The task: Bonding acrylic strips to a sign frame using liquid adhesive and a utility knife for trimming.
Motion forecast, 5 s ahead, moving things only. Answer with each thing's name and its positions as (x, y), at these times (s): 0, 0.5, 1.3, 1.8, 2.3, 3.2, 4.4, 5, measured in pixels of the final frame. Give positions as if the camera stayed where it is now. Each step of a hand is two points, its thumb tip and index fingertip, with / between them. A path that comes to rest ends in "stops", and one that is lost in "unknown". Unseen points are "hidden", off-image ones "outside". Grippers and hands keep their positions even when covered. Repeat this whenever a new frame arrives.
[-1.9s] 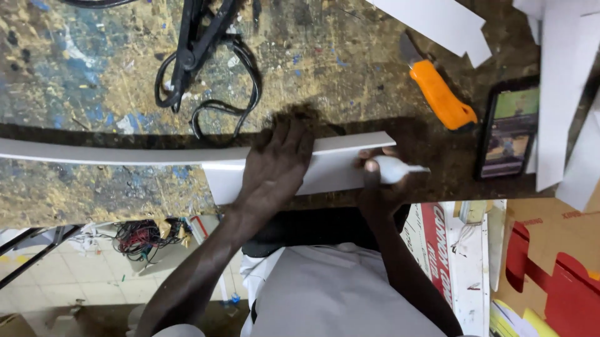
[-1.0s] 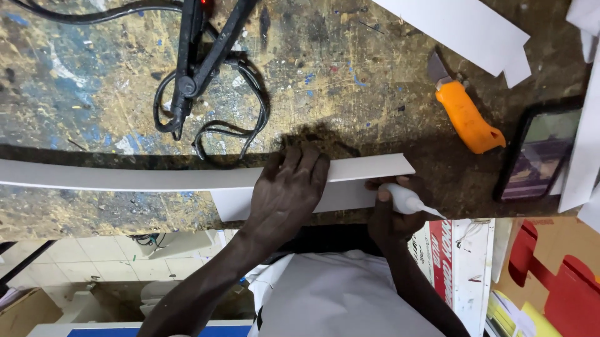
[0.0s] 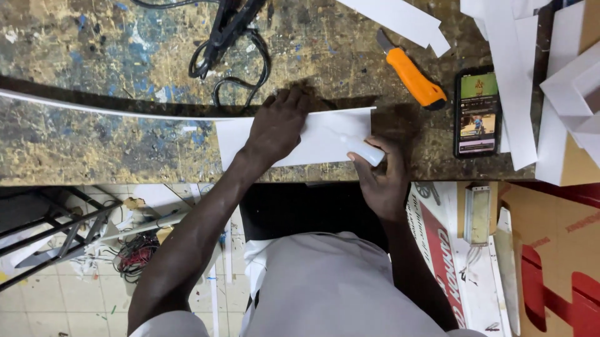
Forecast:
small white glue bottle: (366, 152) (342, 144) (339, 145) (355, 143) (374, 143) (377, 135) (373, 141) (372, 147)
long curved white acrylic strip: (190, 118) (186, 118) (187, 120) (187, 119) (187, 118) (185, 120) (219, 126) (223, 118)
white rectangular acrylic panel: (300, 140) (300, 142) (301, 143) (301, 142) (301, 141) (312, 141) (320, 148) (315, 136)
left hand: (293, 129)/(304, 104) (294, 123)/(306, 103) (296, 122)/(304, 105) (296, 124)/(304, 106) (294, 126)/(304, 106) (305, 129)/(317, 99) (291, 137)/(303, 112) (295, 123)/(307, 106)
right hand: (353, 153)/(370, 138) (334, 141)/(337, 135) (334, 141)/(335, 135) (347, 142)/(351, 138) (363, 138)/(374, 134) (364, 137)/(379, 119) (357, 140)/(378, 129) (350, 143)/(367, 127)

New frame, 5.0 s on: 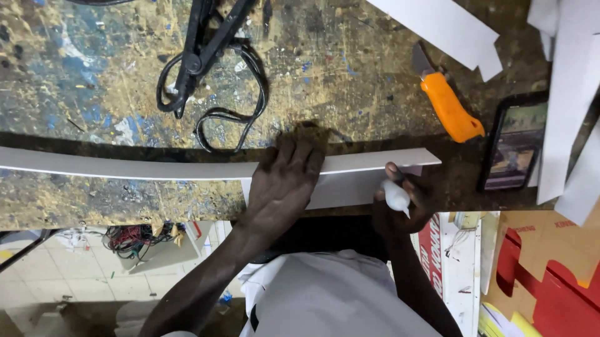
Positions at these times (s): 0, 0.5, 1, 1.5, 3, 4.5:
small white glue bottle: (396, 197) (397, 199) (401, 198) (394, 219) (376, 227) (448, 200)
long curved white acrylic strip: (216, 171) (217, 172) (206, 175) (188, 172) (187, 179) (201, 179)
right hand: (367, 181)/(392, 178) (370, 178)/(396, 171) (380, 193)/(409, 183) (377, 222)/(404, 212) (364, 220)/(377, 227) (433, 201)/(456, 195)

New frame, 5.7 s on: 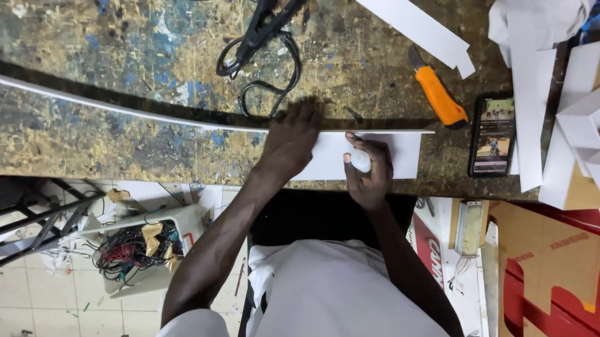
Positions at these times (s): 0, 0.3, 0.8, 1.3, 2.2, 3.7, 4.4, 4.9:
small white glue bottle: (360, 161) (361, 154) (362, 172) (366, 184) (358, 171) (347, 159) (363, 165) (378, 165)
long curved white acrylic strip: (217, 127) (220, 124) (229, 126) (236, 129) (217, 126) (214, 126) (221, 127) (222, 127)
left hand: (304, 137)/(319, 110) (282, 135)/(295, 109) (288, 131)/(300, 117) (300, 147)/(310, 119) (288, 138)/(307, 106) (293, 138)/(306, 111) stops
right hand: (344, 152)/(353, 144) (343, 149)/(353, 140) (348, 174)/(356, 152) (349, 184)/(361, 171) (345, 175)/(358, 151) (345, 160)/(342, 152) (362, 162)/(356, 157) (370, 162)/(373, 160)

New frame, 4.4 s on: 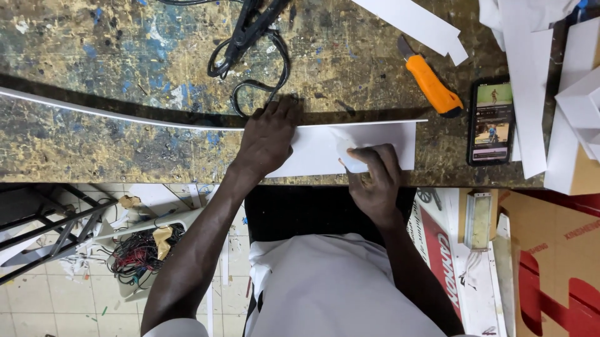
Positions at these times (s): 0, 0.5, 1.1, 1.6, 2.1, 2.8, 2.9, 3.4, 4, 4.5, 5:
small white glue bottle: (352, 157) (367, 157) (379, 160) (387, 159) (390, 142) (362, 142) (365, 146) (378, 184) (376, 185) (368, 171) (363, 153)
long curved white acrylic strip: (214, 128) (215, 128) (218, 129) (214, 129) (219, 135) (227, 138) (231, 138) (237, 145) (239, 142) (238, 144) (228, 137)
white rectangular acrylic panel: (331, 150) (334, 149) (334, 150) (335, 149) (344, 141) (340, 145) stops
left hand: (285, 137)/(298, 107) (285, 135)/(298, 107) (284, 137)/(296, 108) (285, 136)/(298, 107) (296, 140)/(301, 102) (299, 146)/(306, 108) (298, 150)/(306, 112) (297, 153)/(305, 125) (295, 153)/(304, 122) (294, 157)/(307, 131) (299, 139)/(306, 118)
right hand: (351, 155)/(344, 150) (359, 155)/(361, 152) (370, 156)/(378, 155) (375, 160)/(395, 146) (377, 142)/(387, 128) (344, 146)/(360, 131) (343, 151)/(354, 136) (377, 170)/(358, 156) (372, 175)/(353, 162) (362, 158)/(343, 146) (341, 152)/(353, 138)

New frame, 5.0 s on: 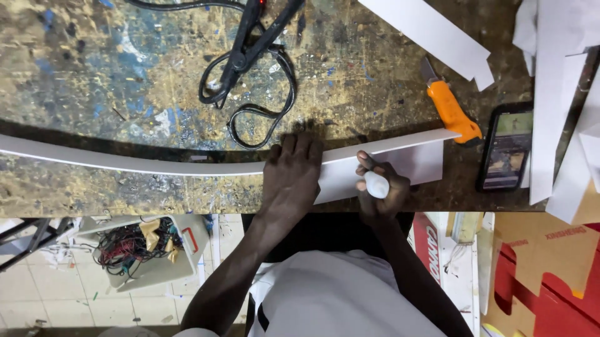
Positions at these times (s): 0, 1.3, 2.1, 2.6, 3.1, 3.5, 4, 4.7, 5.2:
small white glue bottle: (377, 185) (378, 184) (396, 211) (379, 186) (367, 199) (343, 205) (321, 205) (310, 207) (330, 207)
long curved white acrylic strip: (230, 169) (221, 175) (232, 174) (223, 175) (210, 172) (206, 171) (202, 169) (205, 171) (207, 171)
white rectangular acrylic panel: (352, 177) (356, 176) (348, 172) (352, 177) (360, 169) stops
left hand: (308, 169)/(316, 146) (275, 174)/(272, 148) (267, 172)/(273, 160) (269, 174)/(273, 155) (270, 169)/(274, 148) (268, 174)/(272, 147) (268, 174)/(276, 140) (268, 171)/(275, 143) (265, 170)/(276, 145)
right hand: (352, 182)/(366, 168) (358, 180)/(376, 168) (391, 188)/(373, 173) (370, 182)/(371, 162) (355, 208)/(376, 184) (326, 204)/(339, 194) (315, 202)/(317, 203) (313, 202)/(308, 204) (325, 202)/(330, 205)

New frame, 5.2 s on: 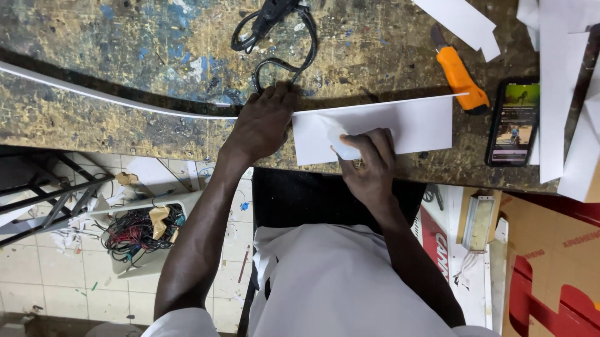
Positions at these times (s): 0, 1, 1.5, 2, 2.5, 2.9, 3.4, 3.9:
small white glue bottle: (342, 142) (385, 146) (420, 144) (417, 135) (405, 50) stops
right hand: (338, 142)/(342, 140) (375, 141)/(385, 141) (404, 138)/(423, 139) (404, 140)/(428, 120) (401, 63)/(412, 35) (375, 98)/(372, 97) (359, 110)/(357, 105) (364, 113)/(360, 107)

